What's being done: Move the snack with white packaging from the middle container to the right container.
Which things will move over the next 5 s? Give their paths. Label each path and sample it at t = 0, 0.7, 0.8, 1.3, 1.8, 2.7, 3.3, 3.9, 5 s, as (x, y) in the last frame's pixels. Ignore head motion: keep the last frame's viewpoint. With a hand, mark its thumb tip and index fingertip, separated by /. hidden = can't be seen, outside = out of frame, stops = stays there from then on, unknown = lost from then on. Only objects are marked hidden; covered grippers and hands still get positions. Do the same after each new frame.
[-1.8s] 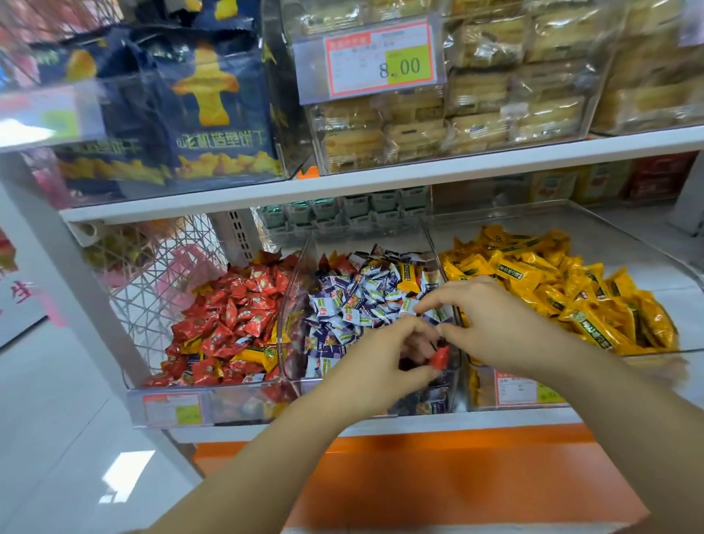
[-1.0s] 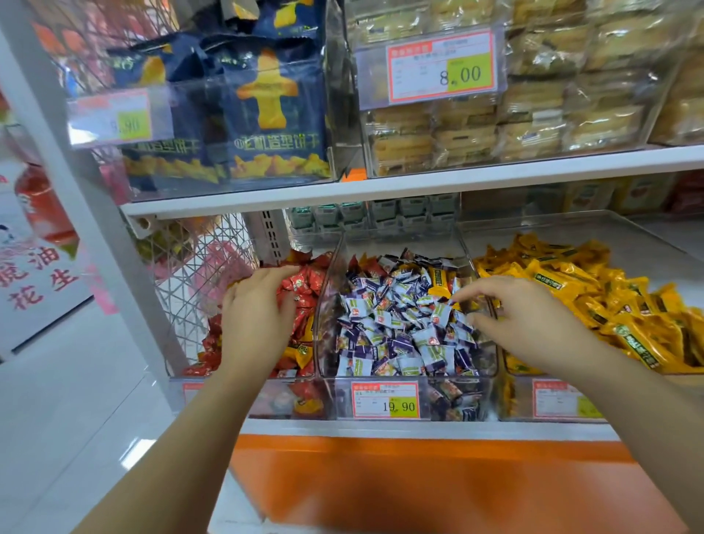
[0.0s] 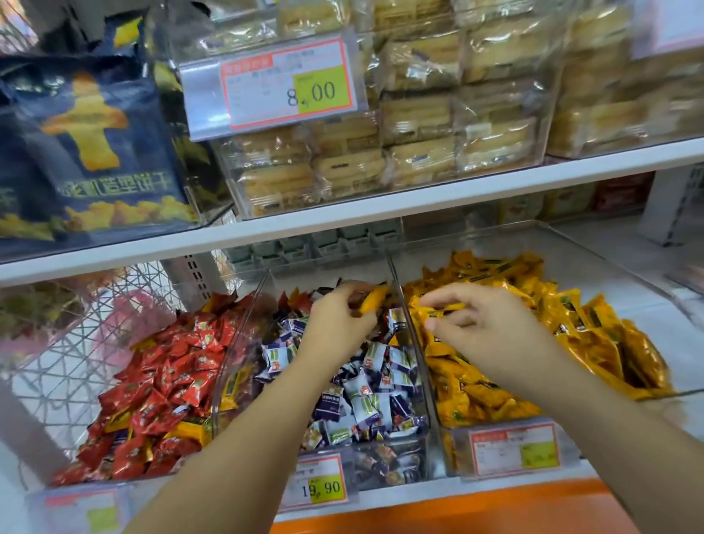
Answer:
red wrapped candy: hidden hidden hidden (375, 328) (199, 336) hidden hidden hidden hidden
yellow wrapped snack: hidden hidden hidden hidden hidden hidden (290, 303) (413, 278) hidden
left hand: (372, 308)/(374, 283) (397, 321)/(395, 297) (397, 328)/(397, 311) (377, 329)/(386, 309) (208, 335)/(208, 313) (224, 340)/(238, 323) (224, 340)/(238, 323) (258, 338)/(268, 322) (246, 327)/(256, 311)
right hand: (423, 314)/(412, 298) (409, 315)/(396, 298) (406, 317)/(392, 303) (399, 318)/(388, 307) (384, 316)/(379, 307) (281, 312)/(287, 306) (291, 290)/(289, 295) (439, 259)/(439, 253) (327, 311)/(328, 298)

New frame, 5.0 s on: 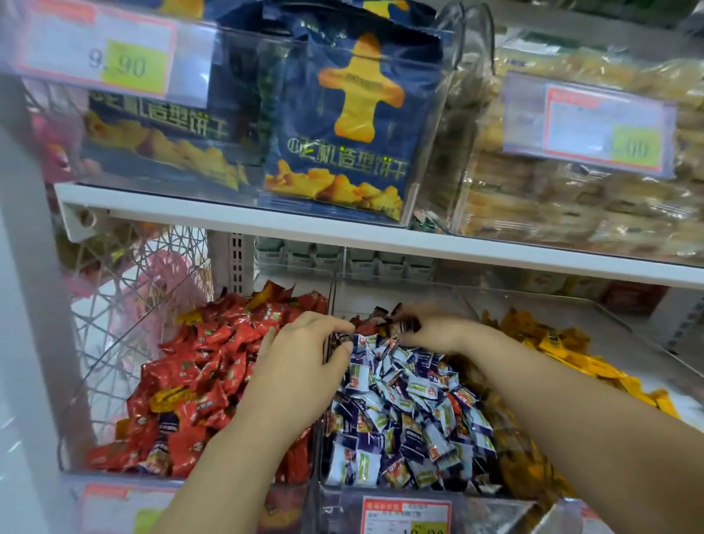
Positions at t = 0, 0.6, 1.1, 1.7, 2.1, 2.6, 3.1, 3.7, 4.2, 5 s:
yellow wrapped snack: hidden (376, 335) (406, 321) hidden hidden hidden hidden hidden hidden hidden
yellow wrapped snack: hidden hidden hidden hidden hidden hidden hidden hidden (344, 345) (424, 342)
left hand: (347, 335)/(357, 320) (352, 337)/(360, 321) (352, 336)/(360, 321) (334, 339)/(347, 323) (329, 332)/(340, 312) (342, 335)/(351, 316) (262, 310)/(276, 294) (307, 325)/(321, 307) (320, 332)/(332, 313) (346, 336)/(357, 319)
right hand: (396, 335)/(392, 320) (378, 345)/(369, 316) (406, 326)/(390, 317) (434, 320)/(424, 294) (359, 325)/(352, 317) (496, 328)/(494, 312) (329, 298)/(311, 267) (340, 369)/(336, 358) (362, 337)/(349, 330) (440, 315)/(440, 317)

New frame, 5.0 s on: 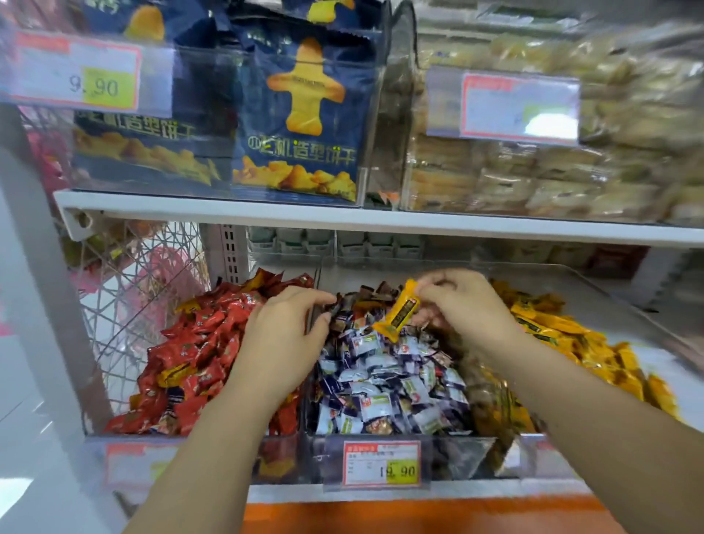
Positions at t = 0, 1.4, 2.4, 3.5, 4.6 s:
yellow wrapped snack: hidden (457, 313) (442, 307) (465, 309) hidden
left hand: (326, 310)/(337, 295) (404, 335)/(382, 332) (441, 315)/(422, 314) (461, 326)/(456, 299) (434, 303)/(442, 274)
right hand: (413, 287)/(412, 288) (481, 328)/(467, 310) (478, 328)/(469, 312) (477, 328)/(468, 311) (493, 315)/(484, 302)

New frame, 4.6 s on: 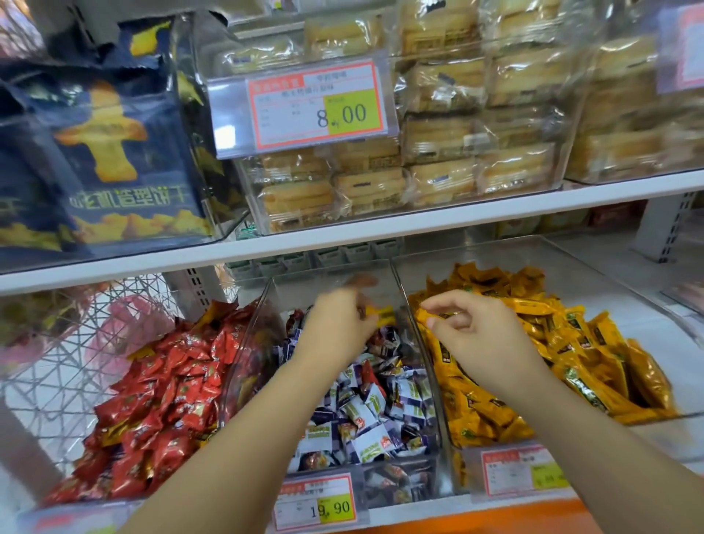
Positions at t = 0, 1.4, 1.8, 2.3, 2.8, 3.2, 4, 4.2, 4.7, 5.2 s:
bunch of red wrapped candies: hidden (334, 377) hidden hidden hidden (336, 377) (389, 355) (388, 358) (294, 310) hidden
left hand: (374, 309)/(380, 276) (338, 329)/(350, 311) (405, 370)/(389, 372) (383, 332)/(384, 332) (427, 283)/(434, 255) (338, 389)/(347, 369) (390, 360)/(394, 348) (388, 365)/(393, 354) (299, 325)/(305, 302) (214, 367)/(222, 339)
right hand: (427, 314)/(416, 302) (399, 345)/(392, 325) (401, 344)/(393, 326) (402, 345)/(393, 325) (459, 285)/(449, 274) (402, 330)/(390, 318) (404, 333)/(391, 322) (405, 333)/(391, 323) (378, 331)/(366, 323) (349, 320)/(339, 302)

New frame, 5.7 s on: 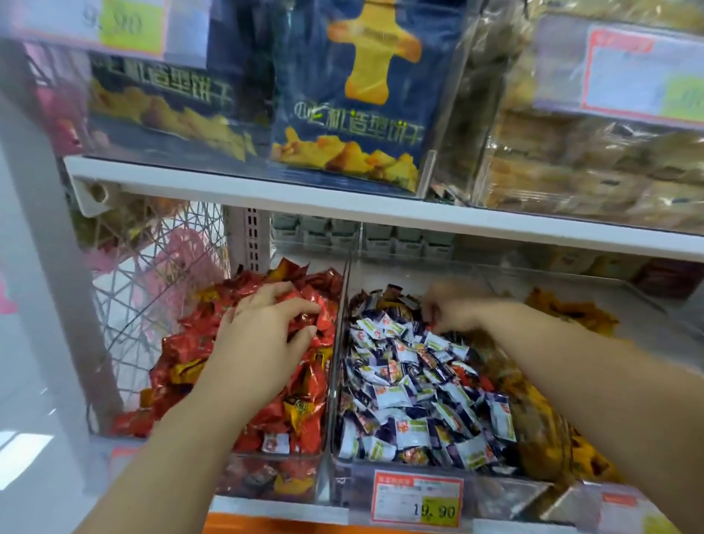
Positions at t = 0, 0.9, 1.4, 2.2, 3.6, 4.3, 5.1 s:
yellow wrapped snack: (392, 306) (384, 304) (434, 290) hidden hidden hidden hidden
red wrapped candy: (471, 377) (471, 377) (471, 377) (471, 377) (490, 384) (463, 324) hidden
left hand: (313, 322)/(322, 301) (307, 320)/(314, 289) (325, 317)/(334, 291) (471, 353)/(484, 340) (497, 390)/(492, 383) (463, 330)/(463, 322) (310, 323)/(312, 295)
right hand: (435, 329)/(425, 320) (388, 310)/(392, 317) (423, 301)/(429, 280) (560, 350)/(549, 328) (540, 367)/(524, 340) (530, 340)/(520, 324) (359, 362)/(347, 320)

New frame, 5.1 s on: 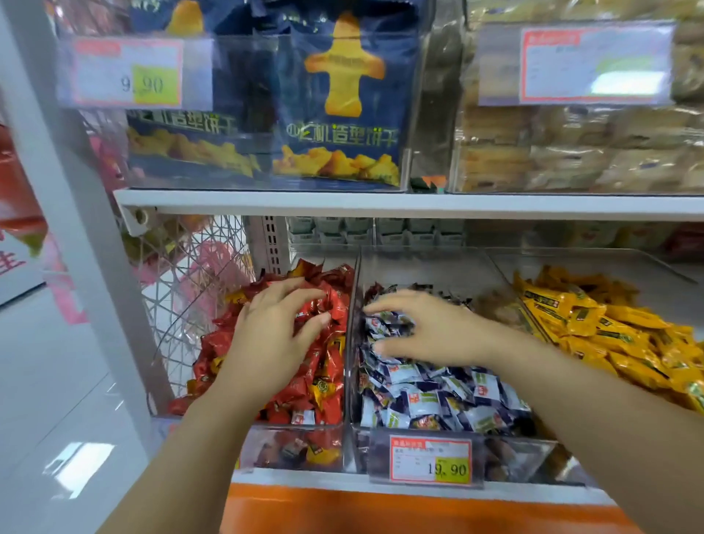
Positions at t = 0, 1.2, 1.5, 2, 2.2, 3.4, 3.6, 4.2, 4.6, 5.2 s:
left hand: (324, 312)/(325, 288) (350, 307)/(365, 301) (350, 310)/(365, 302) (350, 312)/(365, 304) (350, 311)/(365, 302) (344, 327)/(347, 294) (326, 315)/(325, 294) (328, 299)/(330, 281) (297, 287)/(297, 258) (301, 290)/(306, 269)
right hand: (370, 343)/(358, 309) (426, 379)/(410, 364) (425, 374)/(419, 357) (445, 289)/(428, 294) (446, 298)/(432, 300) (398, 279)/(379, 272) (410, 291)/(398, 282) (391, 301)/(391, 303) (359, 253)/(352, 236) (377, 294)/(365, 291)

